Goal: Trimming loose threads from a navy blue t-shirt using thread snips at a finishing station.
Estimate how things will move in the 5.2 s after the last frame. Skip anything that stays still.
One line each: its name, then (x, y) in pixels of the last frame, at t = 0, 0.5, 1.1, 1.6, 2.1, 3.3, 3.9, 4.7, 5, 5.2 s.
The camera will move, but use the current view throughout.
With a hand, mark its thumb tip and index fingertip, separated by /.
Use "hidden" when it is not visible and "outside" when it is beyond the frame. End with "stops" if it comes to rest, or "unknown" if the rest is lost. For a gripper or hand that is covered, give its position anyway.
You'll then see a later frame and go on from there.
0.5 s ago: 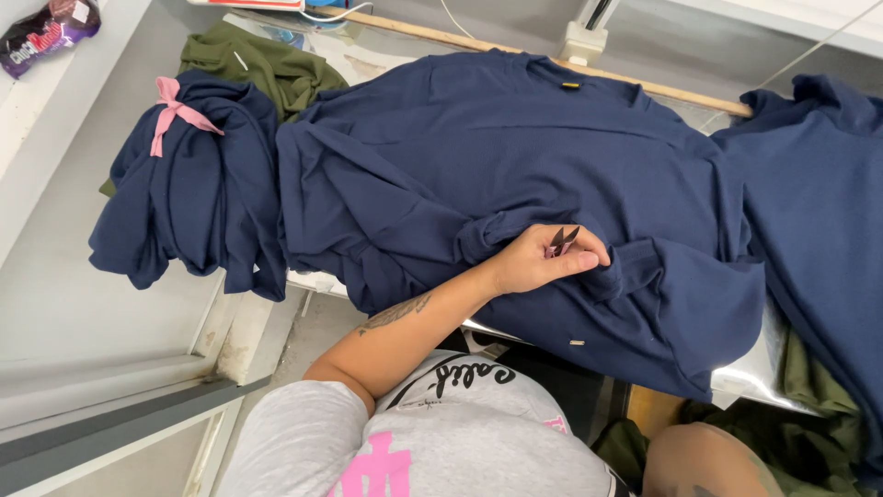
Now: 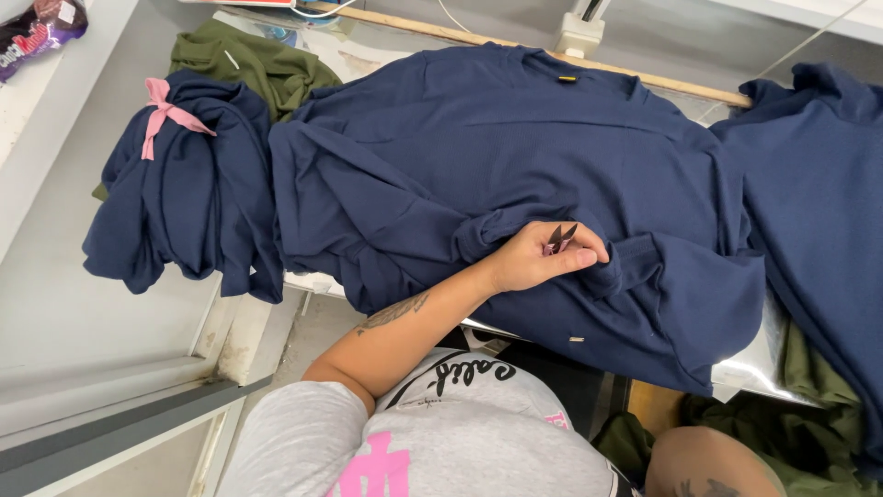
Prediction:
thread snips: (559, 240) (554, 238) (555, 254) (586, 257) (590, 238) (577, 258) (575, 267) (580, 287) (575, 287) (571, 272)
left hand: (598, 254)/(610, 251) (591, 253)/(601, 254) (590, 249)/(598, 242) (591, 253)/(611, 237) (596, 237)/(611, 228) (604, 262)/(616, 251) (595, 261)/(610, 259) (601, 296)/(606, 285) (590, 277)/(594, 279) (586, 271)/(591, 274)

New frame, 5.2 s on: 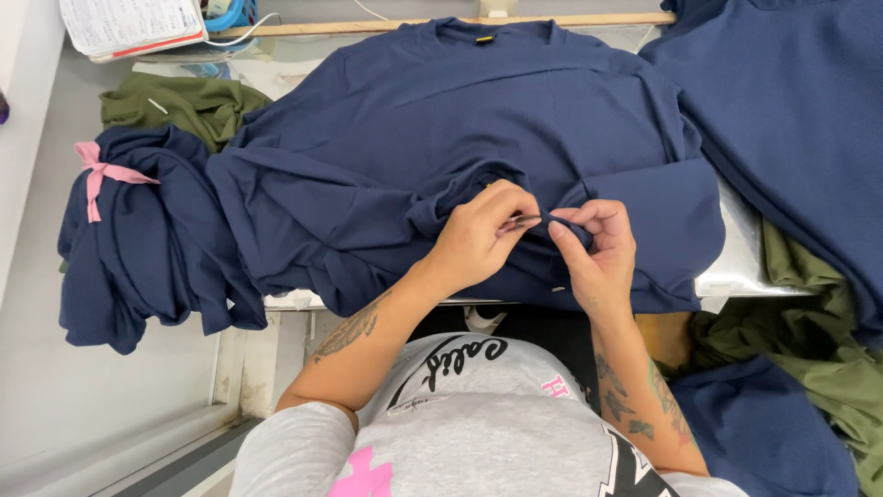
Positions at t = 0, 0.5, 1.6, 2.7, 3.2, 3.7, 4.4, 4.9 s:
thread snips: (519, 222) (515, 220) (518, 219) (512, 212) (508, 214) (507, 213) (513, 210) (515, 198)
left hand: (532, 218)/(538, 219) (531, 224)/(546, 206) (532, 222)/(541, 215) (531, 215)/(538, 205) (533, 216)/(541, 203) (532, 213)/(541, 201) (530, 196)/(542, 197) (528, 187)/(537, 182)
right hand: (557, 223)/(578, 220) (572, 214)/(570, 210) (564, 211)/(566, 215) (544, 219)/(547, 207) (545, 219)/(546, 209) (545, 216)/(547, 206) (535, 201)/(537, 192) (534, 191)/(537, 180)

